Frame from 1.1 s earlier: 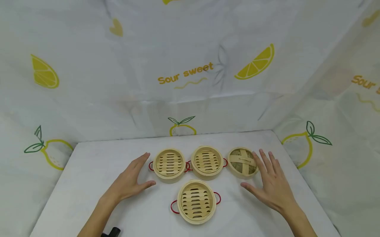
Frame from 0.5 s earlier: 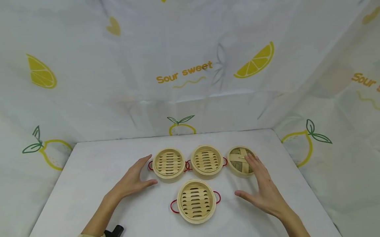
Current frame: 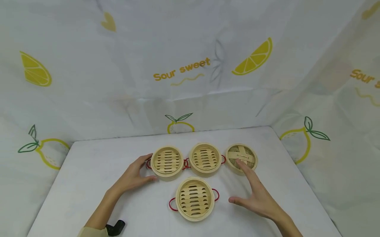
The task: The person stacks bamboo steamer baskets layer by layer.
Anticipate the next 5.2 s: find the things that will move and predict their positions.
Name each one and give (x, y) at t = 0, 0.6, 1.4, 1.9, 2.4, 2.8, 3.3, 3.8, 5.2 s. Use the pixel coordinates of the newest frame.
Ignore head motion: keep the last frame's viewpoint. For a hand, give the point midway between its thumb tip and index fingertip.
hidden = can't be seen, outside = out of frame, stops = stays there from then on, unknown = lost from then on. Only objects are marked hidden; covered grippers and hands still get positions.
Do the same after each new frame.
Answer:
bamboo steamer basket with red handles: (195, 199) (195, 199) (195, 199) (195, 199) (195, 199) (194, 198) (195, 199) (192, 196) (182, 182)
right hand: (237, 181) (225, 190) (210, 197) (205, 199) (202, 200) (200, 200) (201, 200) (199, 197) (190, 184)

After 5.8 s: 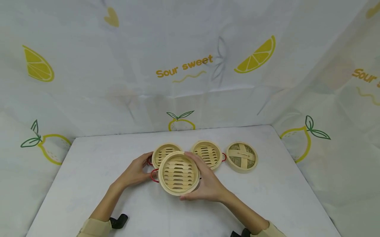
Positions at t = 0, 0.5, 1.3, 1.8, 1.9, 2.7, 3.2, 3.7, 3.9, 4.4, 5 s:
bamboo steamer basket with red handles: (179, 173) (176, 170) (172, 166) (170, 164) (170, 163) (167, 161) (167, 160) (167, 158) stops
right hand: (186, 176) (183, 172) (178, 168) (177, 165) (176, 165) (173, 162) (173, 160) stops

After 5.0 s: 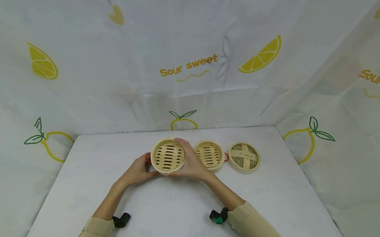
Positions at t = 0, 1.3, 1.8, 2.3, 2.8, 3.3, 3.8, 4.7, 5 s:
right hand: (174, 157) (174, 156) (174, 155) (175, 154) (175, 153) (175, 153) (175, 153) (180, 153) (185, 153)

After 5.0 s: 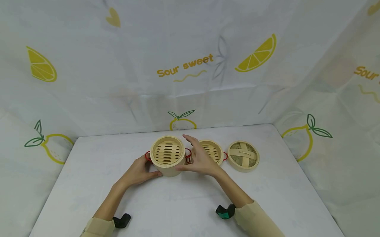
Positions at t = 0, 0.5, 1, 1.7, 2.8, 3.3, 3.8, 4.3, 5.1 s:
right hand: (184, 152) (192, 151) (201, 150) unknown

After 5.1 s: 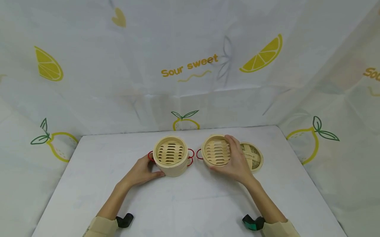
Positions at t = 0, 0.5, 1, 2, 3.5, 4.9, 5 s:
bamboo steamer basket with red handles: (217, 151) (219, 148) (214, 146) (201, 146) (187, 145) (174, 146) (174, 146)
right hand: (223, 152) (224, 149) (219, 147) (207, 147) (192, 147) (179, 148) (178, 148)

